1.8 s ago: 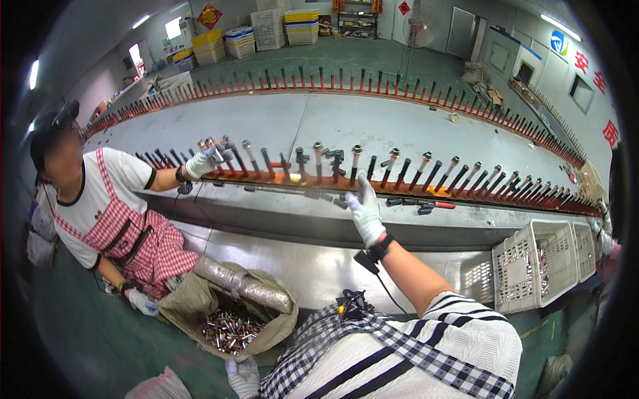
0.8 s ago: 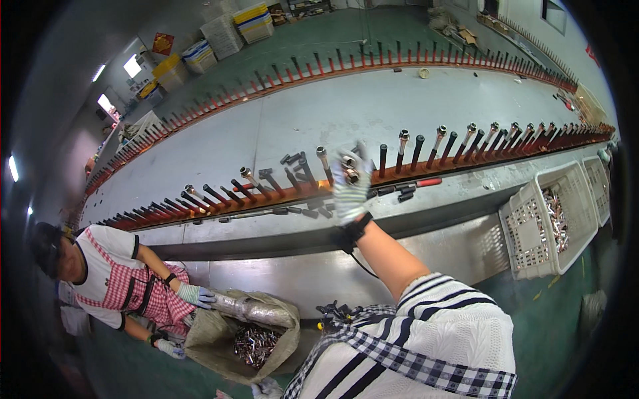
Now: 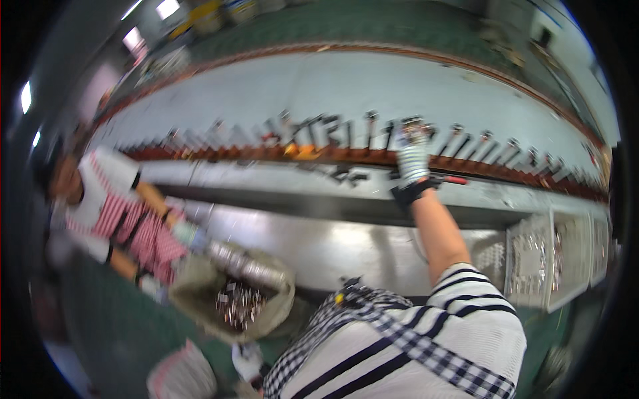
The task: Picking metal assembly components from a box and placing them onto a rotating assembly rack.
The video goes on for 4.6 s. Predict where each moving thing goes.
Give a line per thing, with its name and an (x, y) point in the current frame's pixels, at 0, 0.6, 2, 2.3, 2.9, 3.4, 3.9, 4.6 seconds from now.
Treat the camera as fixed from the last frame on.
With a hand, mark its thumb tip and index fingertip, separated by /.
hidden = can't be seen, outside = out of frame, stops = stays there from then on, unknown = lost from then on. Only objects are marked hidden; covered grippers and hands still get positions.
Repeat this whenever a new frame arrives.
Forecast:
bunch of shiny metal tubes: (413, 130) (222, 285) hidden hidden hidden hidden hidden hidden
bunch of shiny metal tubes: hidden hidden (371, 120) (401, 126) (445, 135) (433, 116) (200, 299) hidden
right hand: (397, 136)/(396, 128) (257, 289)/(236, 274) (358, 119)/(368, 110) (388, 116)/(400, 104) (428, 137)/(441, 127) (433, 119)/(439, 107) (260, 294)/(245, 279) (382, 156)/(397, 140)

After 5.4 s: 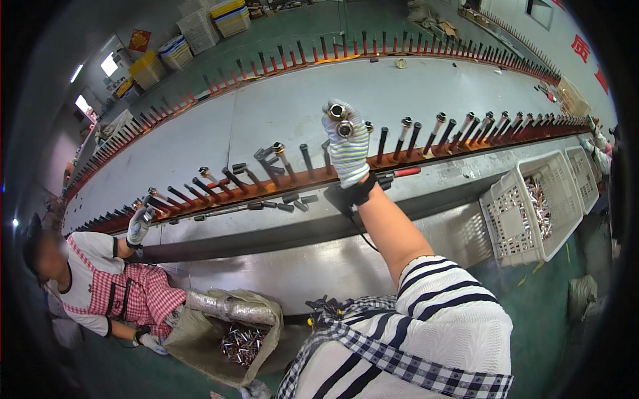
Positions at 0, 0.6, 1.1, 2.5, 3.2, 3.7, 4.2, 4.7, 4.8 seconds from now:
bunch of shiny metal tubes: (340, 120) (385, 132) (386, 132) hidden hidden hidden hidden hidden hidden
bunch of shiny metal tubes: hidden hidden hidden (316, 145) (330, 137) (363, 136) (405, 134) (389, 126) (411, 140)
left hand: (241, 388)/(249, 388) (242, 385)/(246, 383) (250, 383)/(247, 381) (240, 381)/(244, 377) (239, 383)/(245, 384) (235, 384)/(240, 384) (233, 379)/(239, 380) stops
right hand: (328, 123)/(334, 109) (386, 133)/(394, 119) (375, 136)/(378, 124) (307, 154)/(318, 137) (322, 136)/(328, 127) (364, 134)/(367, 126) (387, 135)/(402, 128) (363, 127)/(377, 116) (386, 136)/(401, 129)

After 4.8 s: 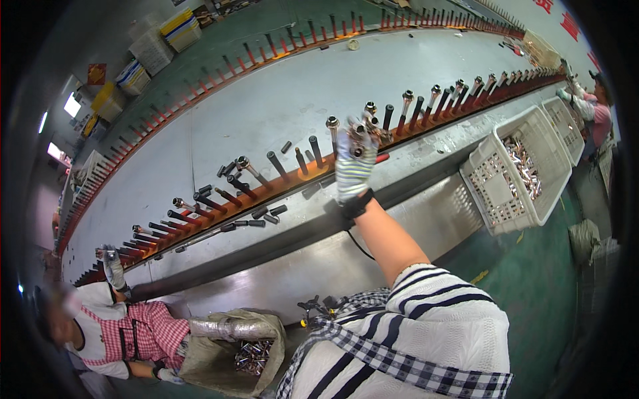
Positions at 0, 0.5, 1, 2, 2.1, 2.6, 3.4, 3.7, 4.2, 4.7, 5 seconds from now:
bunch of shiny metal tubes: (362, 136) (277, 157) (223, 373) hidden hidden hidden hidden hidden hidden hidden hidden
bunch of shiny metal tubes: hidden hidden hidden (244, 178) (228, 180) (261, 161) (284, 149) (309, 146) (198, 267) hidden hidden
right hand: (334, 136)/(350, 123) (284, 147)/(288, 119) (252, 360)/(235, 353) (253, 205)/(255, 183) (224, 187)/(225, 171) (252, 168)/(260, 151) (275, 157)/(272, 141) (297, 153)/(302, 141) (205, 294)/(193, 281) (242, 343)/(228, 337) (247, 213)/(260, 184)

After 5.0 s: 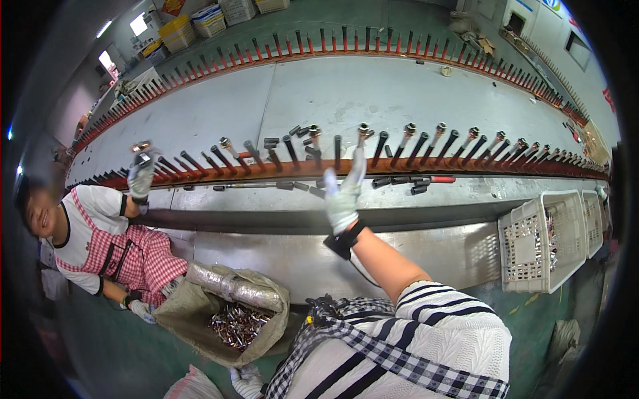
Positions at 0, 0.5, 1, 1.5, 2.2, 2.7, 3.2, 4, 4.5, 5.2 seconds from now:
bunch of shiny metal tubes: (362, 136) (392, 151) (409, 144) (437, 140) (342, 167) hidden hidden hidden hidden hidden
bunch of shiny metal tubes: hidden hidden hidden hidden hidden hidden hidden (306, 130) (363, 125) (327, 136)
right hand: (330, 172)/(356, 151) (375, 139)/(385, 131) (393, 135)/(415, 127) (425, 138)/(439, 131) (321, 187)/(320, 169) (270, 307)/(243, 294) (255, 291)/(247, 277) (299, 130)/(306, 117) (350, 120)/(358, 109) (308, 134)/(315, 117)

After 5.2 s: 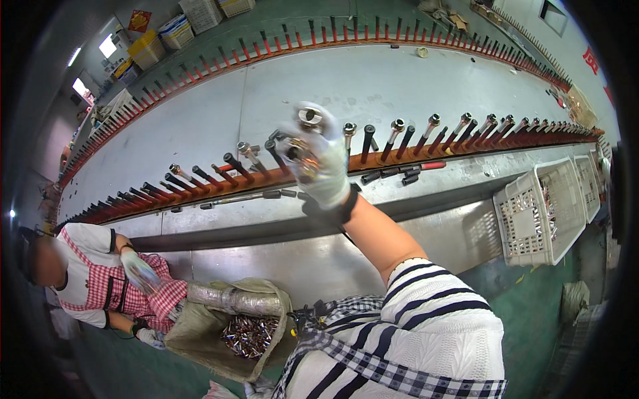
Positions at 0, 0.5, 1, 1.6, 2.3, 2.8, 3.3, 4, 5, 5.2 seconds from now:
bunch of shiny metal tubes: (304, 145) (347, 134) (367, 136) (219, 344) hidden hidden hidden hidden hidden hidden
bunch of shiny metal tubes: hidden hidden hidden hidden (310, 141) (302, 140) (311, 123) (207, 285) hidden hidden
bunch of shiny metal tubes: hidden hidden hidden hidden hidden hidden hidden hidden (266, 161) (270, 140)
left hand: (246, 382)/(250, 379) (245, 380)/(250, 376) (248, 380)/(249, 378) (253, 381)/(250, 376) (243, 376)/(248, 370) (247, 379)/(251, 373) (254, 387)/(255, 382) (262, 380)/(261, 375) (260, 383)/(264, 378) (256, 380)/(261, 376)
right hand: (284, 145)/(288, 125) (324, 143)/(329, 123) (358, 146)/(360, 135) (262, 334)/(236, 317) (318, 178)/(326, 157) (281, 142)/(288, 125) (297, 134)/(300, 124) (214, 293)/(199, 281) (251, 155)/(268, 131) (259, 139)/(266, 121)

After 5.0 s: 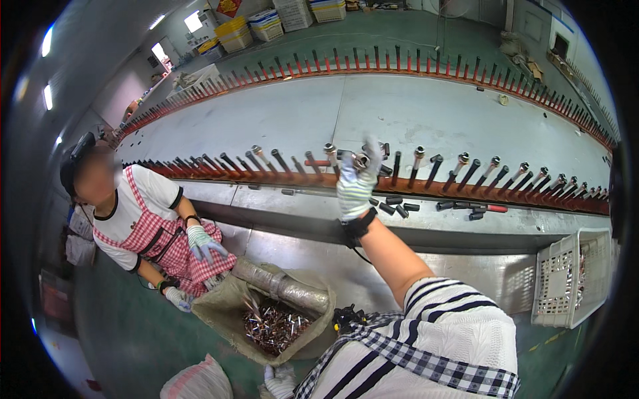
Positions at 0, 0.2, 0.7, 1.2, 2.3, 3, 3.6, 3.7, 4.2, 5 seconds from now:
bunch of shiny metal tubes: (359, 162) (361, 149) (380, 159) (350, 160) hidden hidden hidden hidden hidden hidden
bunch of shiny metal tubes: hidden hidden hidden hidden (379, 156) (383, 146) (420, 151) (435, 154) (432, 145) hidden
right hand: (348, 154)/(367, 138) (352, 146)/(361, 132) (380, 153)/(390, 145) (344, 154)/(350, 137) (366, 170)/(384, 156) (372, 149)/(379, 136) (406, 153)/(411, 138) (419, 155)/(428, 141) (415, 154)/(424, 137) (332, 242)/(335, 225)

